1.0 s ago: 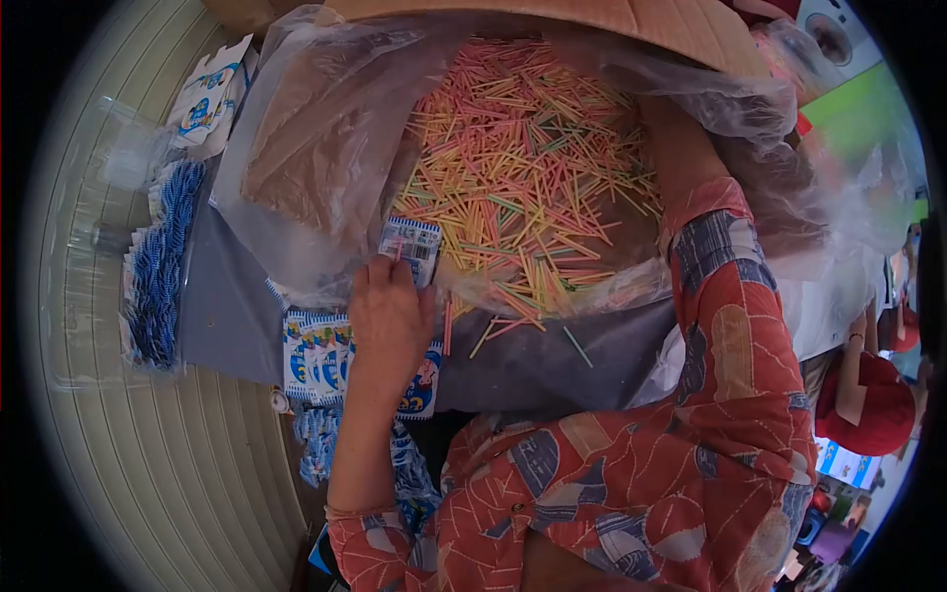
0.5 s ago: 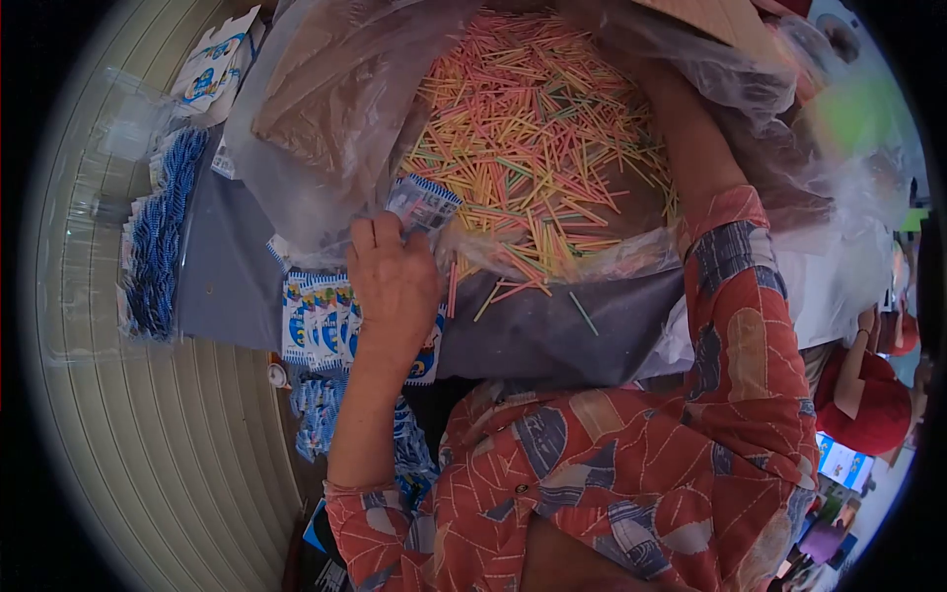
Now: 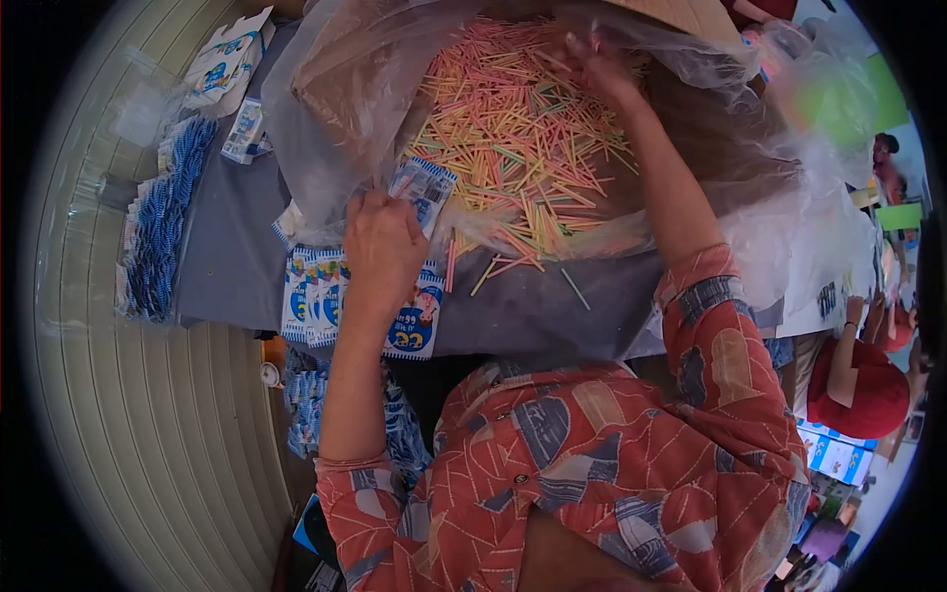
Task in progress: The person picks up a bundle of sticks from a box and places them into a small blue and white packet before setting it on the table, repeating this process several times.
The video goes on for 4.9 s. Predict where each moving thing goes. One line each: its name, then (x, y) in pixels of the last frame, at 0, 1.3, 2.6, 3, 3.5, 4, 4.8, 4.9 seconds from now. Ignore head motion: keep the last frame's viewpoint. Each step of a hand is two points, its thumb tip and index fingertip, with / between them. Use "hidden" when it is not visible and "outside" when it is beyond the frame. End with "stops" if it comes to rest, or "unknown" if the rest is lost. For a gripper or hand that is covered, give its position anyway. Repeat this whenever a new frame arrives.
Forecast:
blue and white packet: (419, 195) (520, 217) (448, 314) stops
blue and white packet: hidden (420, 216) (428, 185) (428, 192) (426, 190) (455, 199) stops
bundle of colored sticks: (592, 47) (517, 197) hidden hidden hidden hidden hidden hidden
bundle of colored sticks: hidden hidden hidden (581, 46) (584, 65) (552, 113) (539, 131) (524, 145)
left hand: (411, 221)/(406, 217) (517, 242)/(508, 219) (440, 236)/(426, 217) (429, 228)/(422, 219) (414, 219)/(410, 219) (446, 226)/(442, 220) (465, 222)/(455, 219) (468, 218)/(459, 213)
right hand: (568, 33)/(559, 34) (547, 153)/(477, 163) (573, 46)/(577, 31) (568, 34)/(560, 35) (560, 39)/(543, 42) (534, 72)/(467, 102) (546, 88)/(468, 115) (501, 112)/(450, 143)

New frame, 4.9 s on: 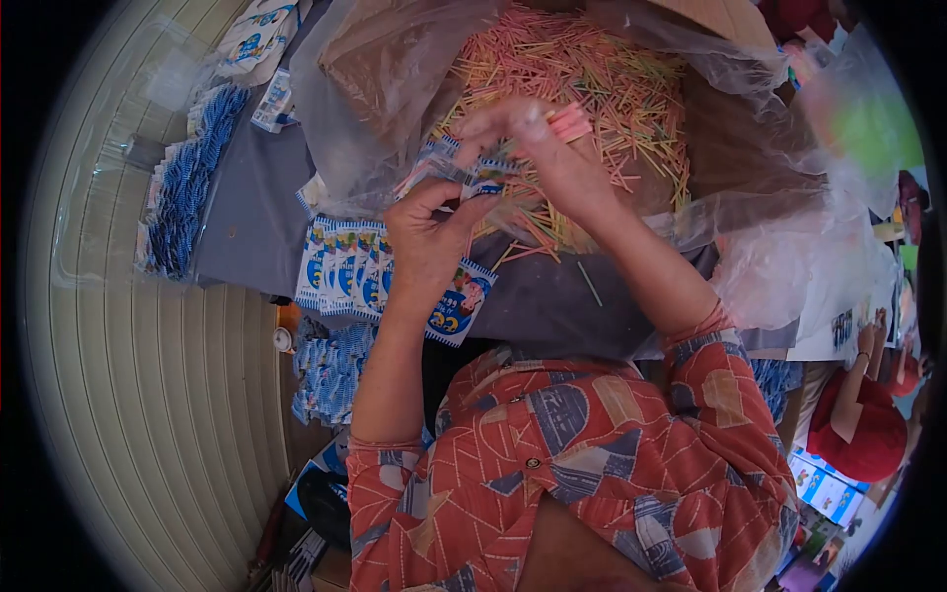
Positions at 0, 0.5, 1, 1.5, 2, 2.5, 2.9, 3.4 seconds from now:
blue and white packet: (482, 181) (506, 182) (471, 299) stops
blue and white packet: (428, 166) (428, 166) (428, 166) (445, 168) stops
bundle of colored sticks: hidden hidden hidden hidden hidden (622, 74) (593, 60) (602, 51)
left hand: (487, 202)/(479, 196) (531, 194)/(520, 178) (450, 248)/(436, 220) (459, 219)/(447, 207) (456, 210)/(446, 200) (437, 203)/(432, 193) (460, 211)/(447, 192) (437, 193)/(433, 190)
right hand: (522, 98)/(472, 126) (509, 133)/(456, 161) (604, 69)/(607, 49) (602, 49)/(610, 32) (585, 64)/(588, 55) (627, 35)/(618, 34) (576, 38)/(565, 51) (592, 31)/(546, 39)

